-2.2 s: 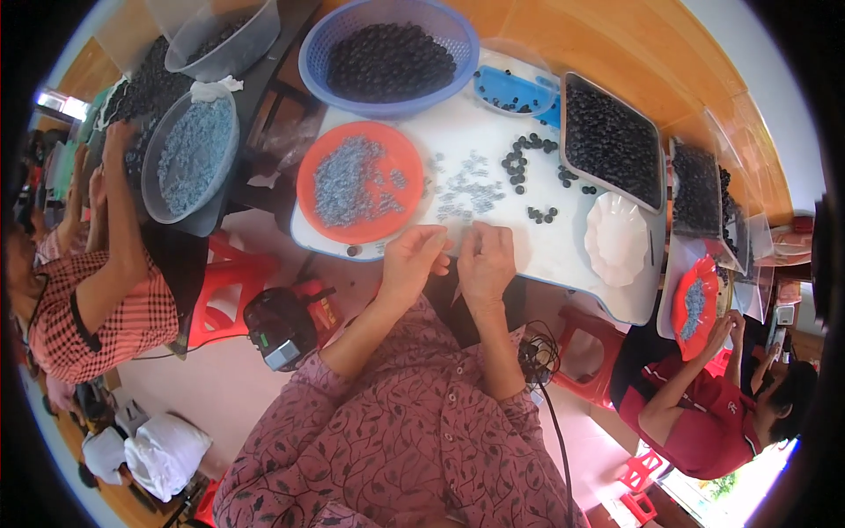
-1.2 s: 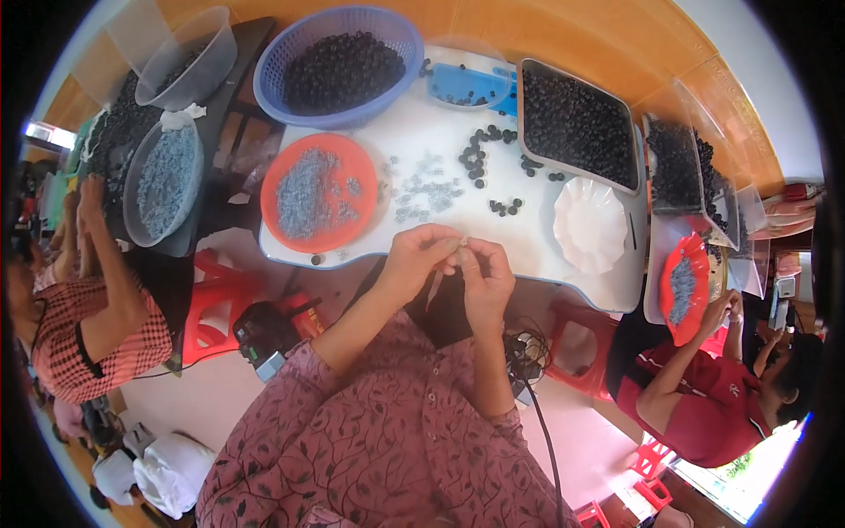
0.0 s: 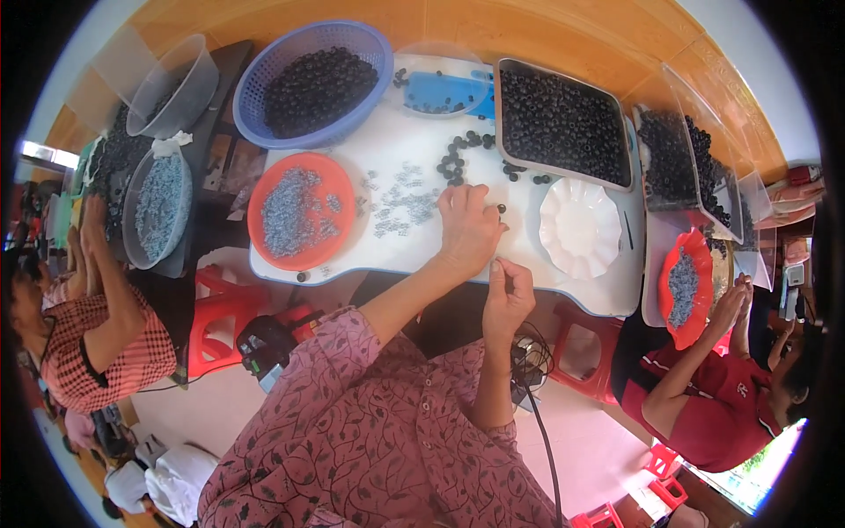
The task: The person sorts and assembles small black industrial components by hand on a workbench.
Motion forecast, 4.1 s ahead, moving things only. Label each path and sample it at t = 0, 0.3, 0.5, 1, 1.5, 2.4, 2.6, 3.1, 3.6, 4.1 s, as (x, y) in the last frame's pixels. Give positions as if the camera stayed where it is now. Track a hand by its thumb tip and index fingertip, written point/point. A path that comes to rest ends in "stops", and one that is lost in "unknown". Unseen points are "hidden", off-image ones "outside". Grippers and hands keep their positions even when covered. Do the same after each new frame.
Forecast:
black round cap: hidden (491, 227) (469, 240) (440, 256) (432, 263) stops
small black plug: hidden hidden hidden hidden hidden hidden (484, 222) (484, 222) (487, 223) (453, 260)
small pale blue insert: (496, 260) (495, 261) (495, 260) (459, 261) (439, 261) hidden hidden (434, 277) (432, 277) hidden
left hand: (503, 230)/(494, 214) (493, 237)/(491, 221) (471, 249)/(472, 234) (426, 248)/(444, 249) (420, 254)/(435, 253) (427, 270)/(438, 268) (426, 269)/(439, 268) (424, 268)/(437, 265) (422, 267)/(437, 266) (421, 261)/(437, 259)
right hand: (498, 264)/(500, 262) (497, 265)/(500, 262) (495, 265)/(499, 263) (462, 269)/(464, 263) (443, 272)/(444, 263) (435, 278)/(437, 274) (435, 277)/(437, 273) (489, 239)/(495, 233) (493, 229)/(498, 223) (462, 263)/(462, 254)

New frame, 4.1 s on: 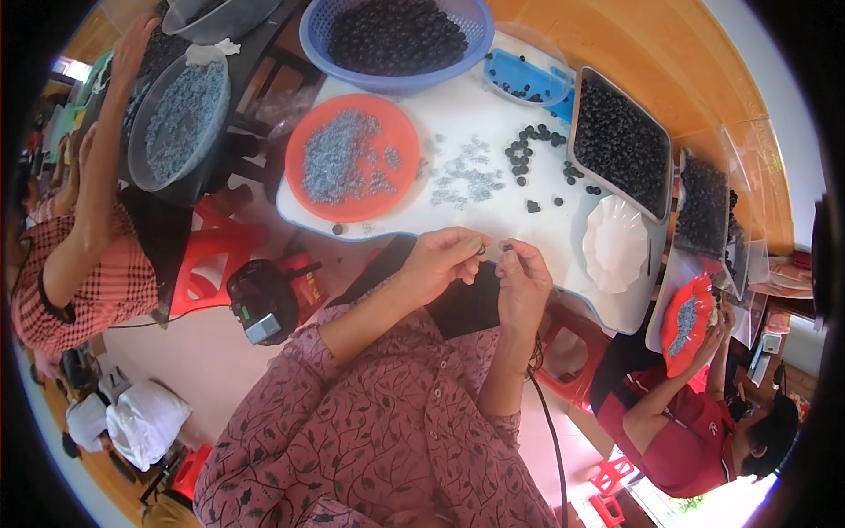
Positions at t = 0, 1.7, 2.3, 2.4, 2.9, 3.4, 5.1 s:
small black plug: (507, 247) (486, 249) (481, 250) (481, 252) hidden hidden hidden
left hand: (472, 239)/(487, 240) (467, 235)/(483, 238) (466, 239)/(484, 239) (466, 241)/(484, 239) (463, 244)/(478, 238) (457, 247)/(471, 242) (454, 255)/(463, 248)
right hand: (511, 251)/(512, 242) (490, 255)/(491, 250) (487, 255)/(492, 250) (486, 255)/(491, 250) (479, 258)/(483, 249) (474, 260)/(479, 254) (462, 267)/(467, 260)

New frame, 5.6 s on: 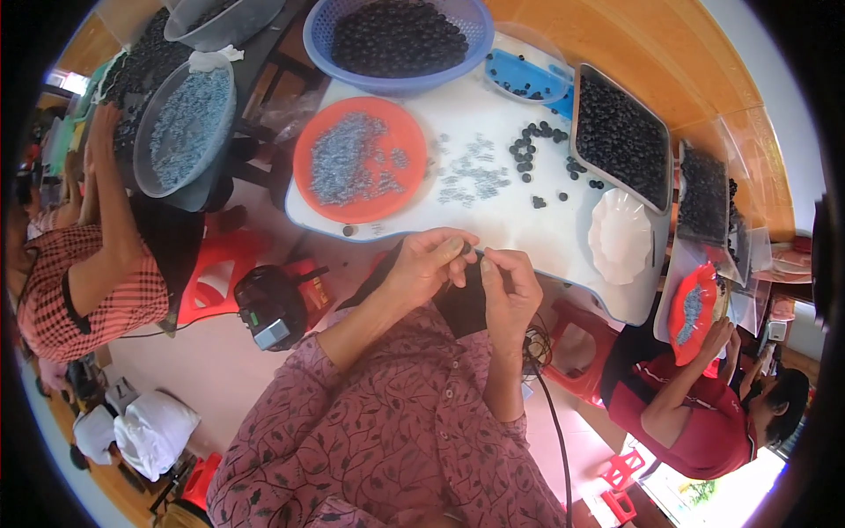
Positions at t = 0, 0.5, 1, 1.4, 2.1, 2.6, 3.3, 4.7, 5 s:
black round cap: (466, 247) (463, 225) hidden hidden hidden hidden hidden hidden hidden
black round cap: (562, 197) (562, 197) (562, 197) (562, 197) (562, 197) (545, 206) (517, 220) (482, 249) (483, 250)
small pale blue insert: hidden hidden hidden hidden (501, 234) (525, 245) (526, 246) hidden hidden
left hand: (458, 240)/(474, 239) (456, 212)/(469, 215) (409, 42)/(419, 52) (432, 190)/(440, 191) (482, 221)/(481, 214) (560, 201)/(559, 195) (511, 214)/(522, 214) (479, 242)/(491, 243) (478, 243)/(490, 242)
right hand: (488, 262)/(490, 253) (486, 258)/(488, 250) (483, 249)/(482, 241) (473, 211)/(479, 208) (503, 235)/(507, 235) (529, 251)/(533, 245) (525, 252)/(529, 248) (488, 251)/(493, 250) (487, 251)/(491, 251)

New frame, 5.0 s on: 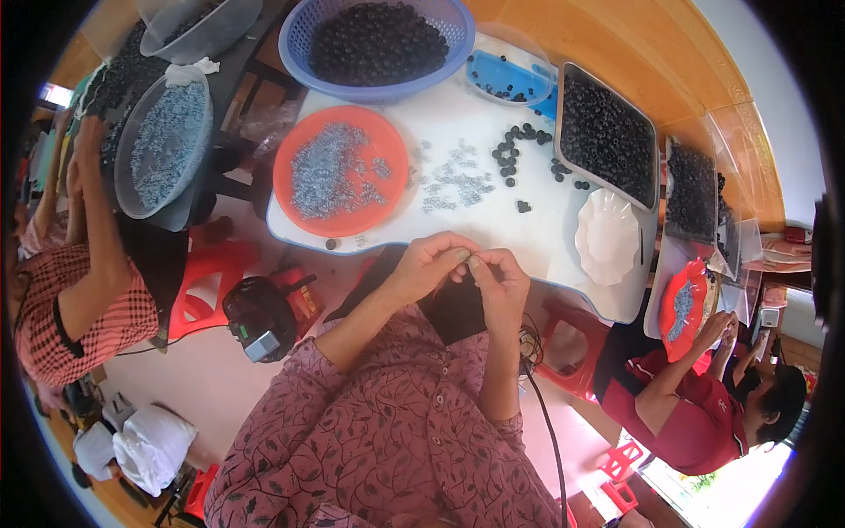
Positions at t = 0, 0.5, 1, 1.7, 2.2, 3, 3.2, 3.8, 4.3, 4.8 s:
left hand: (464, 250)/(476, 249) (460, 243)/(474, 243) (461, 249)/(474, 249) (458, 252)/(471, 251) (458, 251)/(471, 249) (456, 249)/(470, 249) (453, 245)/(466, 243) (451, 238)/(467, 236) (455, 243)/(472, 241) (461, 246)/(475, 239)
right hand: (474, 258)/(478, 258) (477, 252)/(477, 253) (506, 229)/(511, 227) (524, 216)/(530, 205) (511, 218)/(517, 207) (504, 177)/(511, 187) (507, 191)/(513, 190) (486, 251)/(487, 238) (476, 258)/(480, 249) (474, 259)/(480, 250)

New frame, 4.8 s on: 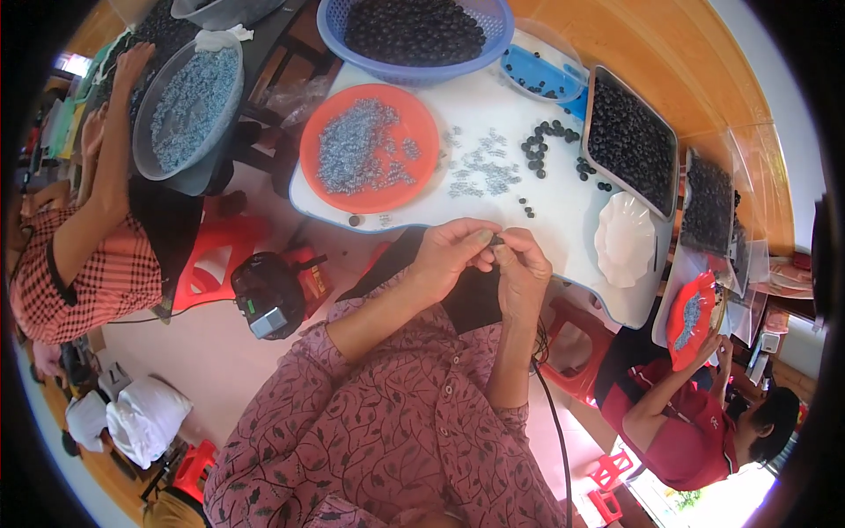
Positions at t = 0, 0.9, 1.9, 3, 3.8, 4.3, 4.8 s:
left hand: (484, 233)/(498, 228) (474, 244)/(481, 235) (464, 126)/(472, 133) (450, 212)/(453, 204) (476, 228)/(481, 221) (486, 231)/(486, 227) (487, 218)/(488, 225)
right hand: (496, 248)/(503, 239) (478, 254)/(482, 246) (497, 251)/(500, 241) (488, 211)/(490, 209) (488, 230)/(488, 225) (502, 233)/(492, 231) (504, 233)/(500, 228)

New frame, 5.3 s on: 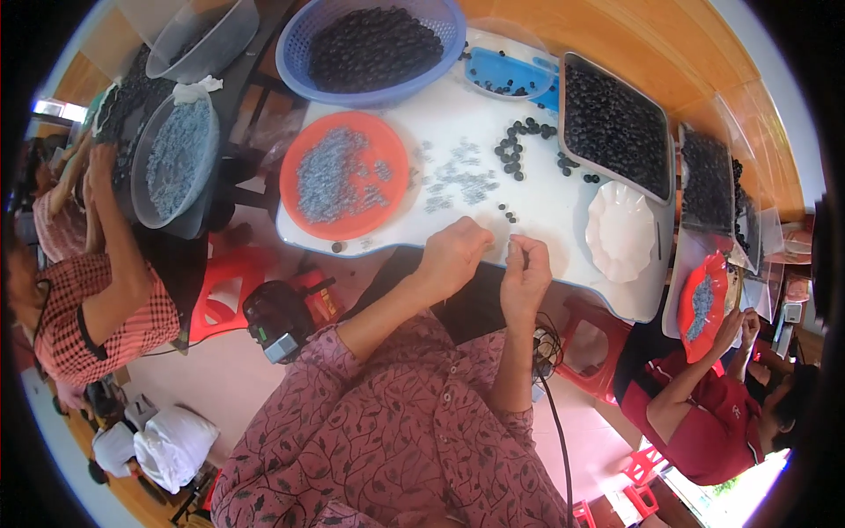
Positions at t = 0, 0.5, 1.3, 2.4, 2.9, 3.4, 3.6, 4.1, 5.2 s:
black round cap: (518, 176) (515, 192) (509, 223) (479, 254) (476, 258) (469, 259) (465, 266) (452, 274) (454, 261)
small pale blue insert: (511, 238) (510, 238) (513, 241) (485, 251) (485, 254) hidden hidden hidden hidden
left hand: (485, 245)/(489, 237) (511, 185)/(517, 178) (500, 224)/(513, 209) (475, 257)/(484, 241) (472, 260)/(482, 246) (459, 256)/(474, 245) (459, 263)/(472, 253) (447, 274)/(459, 265) (446, 260)/(462, 250)
right hand: (515, 244)/(517, 241) (514, 244)/(515, 240) (514, 245)/(515, 242) (489, 259)/(491, 254) (487, 260)/(491, 262) (484, 257)/(483, 260) (476, 264)/(480, 263) (506, 262)/(509, 256) (509, 215)/(516, 204)

